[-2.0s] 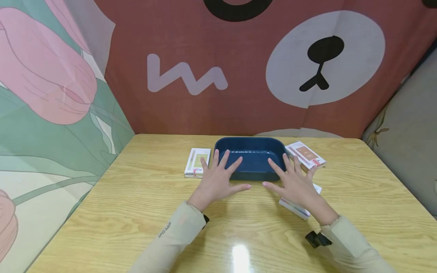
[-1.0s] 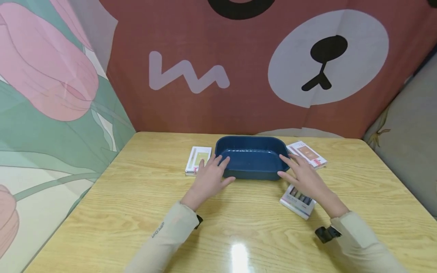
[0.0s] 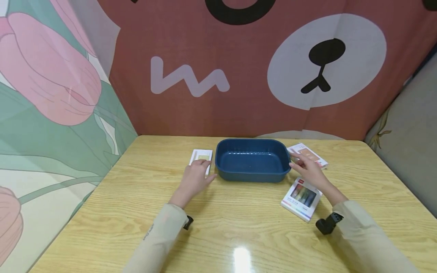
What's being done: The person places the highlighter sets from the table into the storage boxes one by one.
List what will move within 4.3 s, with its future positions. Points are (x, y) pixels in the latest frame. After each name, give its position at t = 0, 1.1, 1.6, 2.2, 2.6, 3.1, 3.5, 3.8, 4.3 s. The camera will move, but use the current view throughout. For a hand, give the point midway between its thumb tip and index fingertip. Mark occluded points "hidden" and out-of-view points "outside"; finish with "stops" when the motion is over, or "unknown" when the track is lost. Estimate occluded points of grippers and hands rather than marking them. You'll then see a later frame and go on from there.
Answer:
left hand: (215, 169) (207, 173) (205, 170) (204, 167) (204, 168) (198, 165) (197, 163) (197, 163) (194, 153)

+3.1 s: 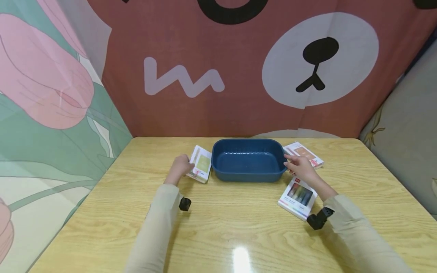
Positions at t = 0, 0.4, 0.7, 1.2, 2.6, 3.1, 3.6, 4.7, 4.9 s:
white highlighter box with yellow panel: (200, 164) (200, 165) (200, 165) (196, 155) (224, 151) (226, 153) (228, 155) (232, 161) (232, 161)
left hand: (195, 166) (193, 165) (193, 164) (190, 155) (219, 152) (224, 157) (225, 160) (218, 156) (219, 156)

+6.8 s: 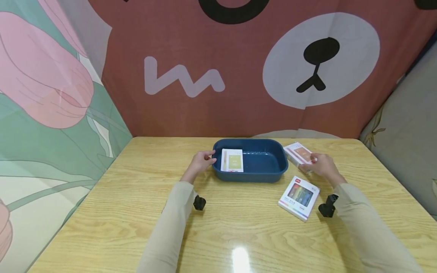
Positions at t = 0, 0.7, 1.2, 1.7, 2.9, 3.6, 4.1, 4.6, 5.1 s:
white highlighter box with orange panel: (301, 156) (302, 157) (306, 157) (309, 160) (311, 152) (300, 145) (288, 145) (279, 150) (275, 152)
right hand: (307, 163) (309, 162) (315, 158) (323, 159) (326, 155) (315, 148) (302, 147) (293, 150) (289, 151)

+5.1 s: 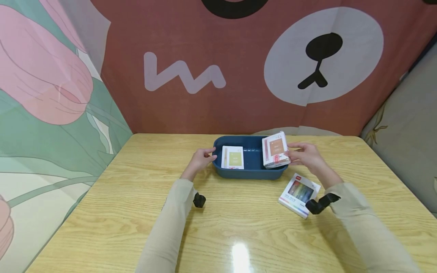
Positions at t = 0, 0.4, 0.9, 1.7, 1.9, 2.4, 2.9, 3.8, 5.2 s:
white highlighter box with orange panel: (276, 149) (272, 152) (267, 153) (263, 158) stops
right hand: (289, 149) (282, 151) (277, 154) (275, 160) (275, 159) (279, 160) (288, 169) (303, 190) (308, 188)

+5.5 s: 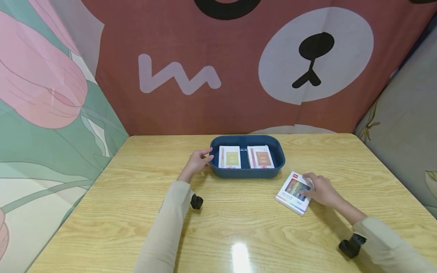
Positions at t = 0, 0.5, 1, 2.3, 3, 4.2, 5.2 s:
white highlighter box with multicolor window: (296, 193) (295, 193) (296, 193) (301, 186) (305, 185) (314, 161) (285, 149)
right hand: (304, 185) (306, 184) (308, 183) (310, 176) (316, 173) (326, 148) (297, 138)

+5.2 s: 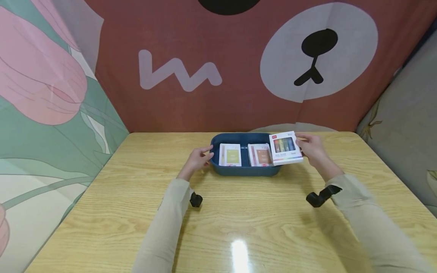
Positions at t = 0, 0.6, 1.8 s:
white highlighter box with multicolor window: (286, 148) (276, 147) (266, 151)
right hand: (299, 137) (287, 136) (277, 147)

